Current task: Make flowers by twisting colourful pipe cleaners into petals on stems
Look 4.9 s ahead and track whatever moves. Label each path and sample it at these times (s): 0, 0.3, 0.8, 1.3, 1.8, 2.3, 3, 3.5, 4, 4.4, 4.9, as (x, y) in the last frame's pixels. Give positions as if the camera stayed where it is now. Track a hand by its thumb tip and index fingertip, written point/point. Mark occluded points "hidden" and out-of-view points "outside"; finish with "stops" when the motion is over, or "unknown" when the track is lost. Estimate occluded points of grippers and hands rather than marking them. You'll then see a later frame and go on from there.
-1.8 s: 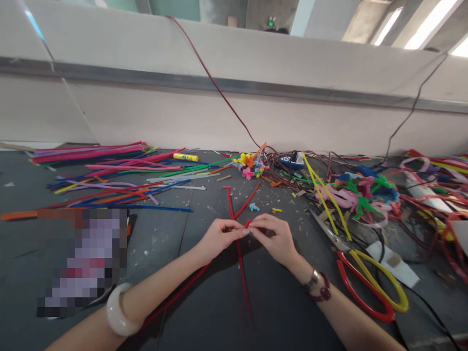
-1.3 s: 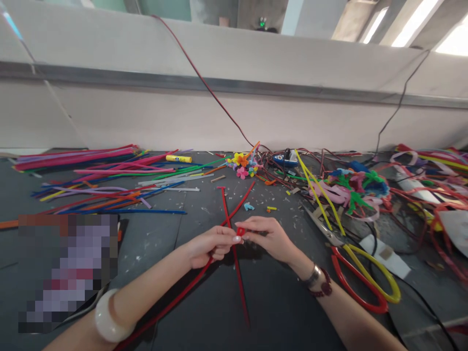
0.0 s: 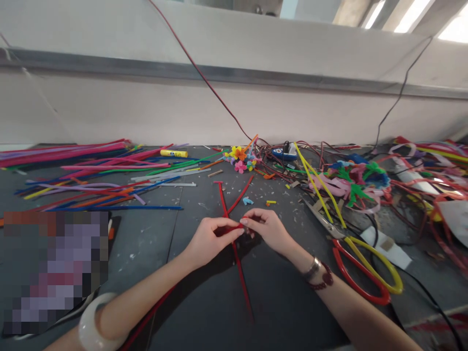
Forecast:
red pipe cleaner: (168, 294) (165, 296) (223, 231) (222, 225) (180, 275) (184, 274) (244, 293) (272, 289) (274, 280) (291, 270) (292, 282)
left hand: (243, 231)/(245, 235) (239, 225)/(242, 226) (238, 228)/(241, 229) (237, 226)/(237, 229) (239, 227)/(233, 224) (237, 224)/(231, 221) (240, 233)/(238, 228) (236, 225)/(234, 224) (236, 222)/(236, 224) (236, 222)/(232, 225) (237, 223)/(232, 229)
right hand: (240, 222)/(242, 225) (242, 217)/(242, 220) (242, 221)/(241, 229) (243, 226)/(244, 235) (244, 226)/(247, 237) (247, 227)/(239, 223) (242, 232)/(239, 238) (236, 230)/(230, 236) (236, 233)/(233, 235) (240, 228)/(237, 233) (237, 233)/(239, 239)

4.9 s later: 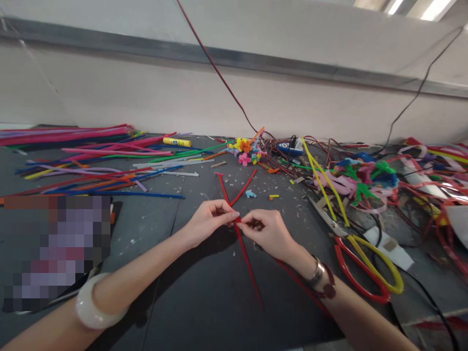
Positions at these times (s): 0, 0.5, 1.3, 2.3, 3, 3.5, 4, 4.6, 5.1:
red pipe cleaner: (294, 276) (237, 220) (285, 260) (244, 274) (240, 271) (238, 271) (226, 264) stops
scissors with red and yellow handles: (343, 239) (343, 239) (343, 239) (343, 239) (345, 240) (336, 256) (317, 287) (311, 282) (309, 282)
left hand: (240, 215)/(235, 220) (239, 215)/(236, 212) (240, 214)/(238, 222) (253, 235)/(254, 244) (255, 232)/(251, 240) (253, 232)/(250, 238) (254, 232)/(251, 240) (254, 235)/(251, 244) (253, 235)/(249, 244)
right hand: (240, 225)/(241, 231) (242, 225)/(238, 228) (241, 222)/(243, 229) (256, 210)/(257, 215) (357, 260)/(364, 258) unknown

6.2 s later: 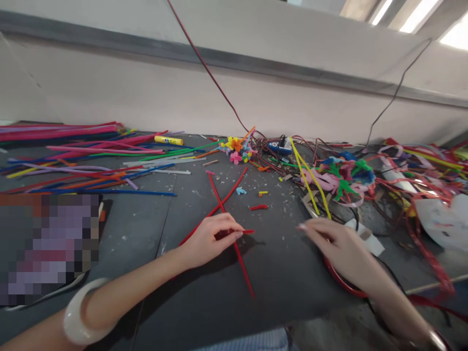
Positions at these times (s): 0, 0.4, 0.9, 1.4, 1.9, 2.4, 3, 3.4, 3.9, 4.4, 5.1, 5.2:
red pipe cleaner: (223, 234) (217, 217) (219, 221) (236, 216) (205, 242) (205, 245) (221, 231) (218, 224) (220, 227) (221, 223) (217, 216) (218, 216)
left hand: (240, 234)/(245, 236) (230, 223)/(237, 221) (235, 222)/(240, 221) (238, 224)/(235, 234) (235, 224)/(229, 233) (236, 235)/(232, 241) (235, 228)/(236, 236) (232, 222)/(238, 222) (231, 225)/(237, 224) (232, 222)/(234, 220) (233, 216)/(235, 216) (233, 216)/(236, 218)

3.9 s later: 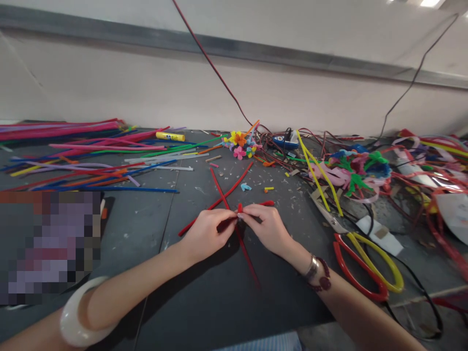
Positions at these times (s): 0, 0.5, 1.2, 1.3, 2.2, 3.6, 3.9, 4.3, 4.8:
red pipe cleaner: (224, 224) (225, 220) (221, 213) (221, 213) (219, 227) (238, 214) (238, 212) (246, 213) (249, 214)
left hand: (236, 222)/(242, 222) (236, 219)/(239, 217) (237, 213)/(240, 213) (237, 213)/(241, 215) (237, 213)/(241, 217) (237, 214)/(237, 213) (236, 214)/(236, 210) stops
right hand: (241, 215)/(238, 221) (246, 212)/(248, 222) (246, 214)/(245, 223) (247, 214)/(246, 223) (252, 213)/(242, 210) (242, 219)/(238, 218) (242, 217)/(239, 215) (242, 218)/(238, 212) (242, 216)/(239, 216)

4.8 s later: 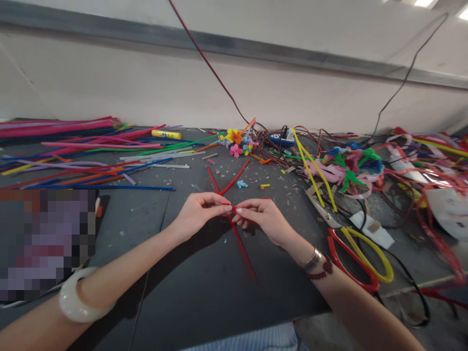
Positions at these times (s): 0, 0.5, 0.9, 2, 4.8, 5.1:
red pipe cleaner: (244, 211) (254, 228) (258, 231) (234, 218) (241, 210) (241, 219)
scissors with red and yellow handles: (335, 230) (335, 230) (335, 230) (335, 230) hidden (281, 269)
left hand: (231, 209)/(230, 206) (234, 215)/(232, 213) (236, 218)/(232, 218) (235, 215)/(235, 216) (240, 218)/(238, 224) (244, 225)/(239, 233)
right hand: (238, 212)/(234, 212) (239, 216)/(240, 222) (236, 223)/(240, 232) (243, 226)/(243, 233) unknown

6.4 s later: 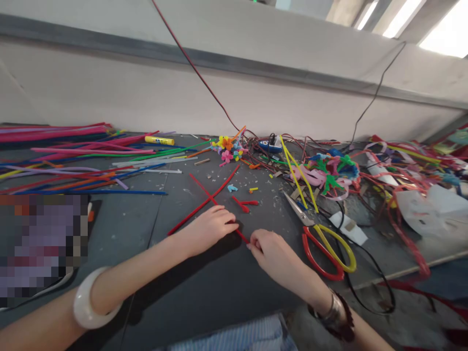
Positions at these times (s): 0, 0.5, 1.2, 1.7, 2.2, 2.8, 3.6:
red pipe cleaner: (228, 219) (238, 199) (174, 256) (173, 256) (154, 271) (210, 217) (171, 213)
left hand: (226, 230)/(238, 229) (229, 199)/(240, 200) (232, 217)/(230, 231) (225, 217)/(217, 229) (230, 221)/(235, 226) (225, 216)/(226, 221) (221, 212)/(226, 213)
right hand: (251, 245)/(252, 250) (256, 220)/(252, 226) (229, 212)/(222, 212) (233, 218)/(225, 209) (229, 210)/(232, 219) (227, 212)/(227, 215) (228, 214)/(230, 228)

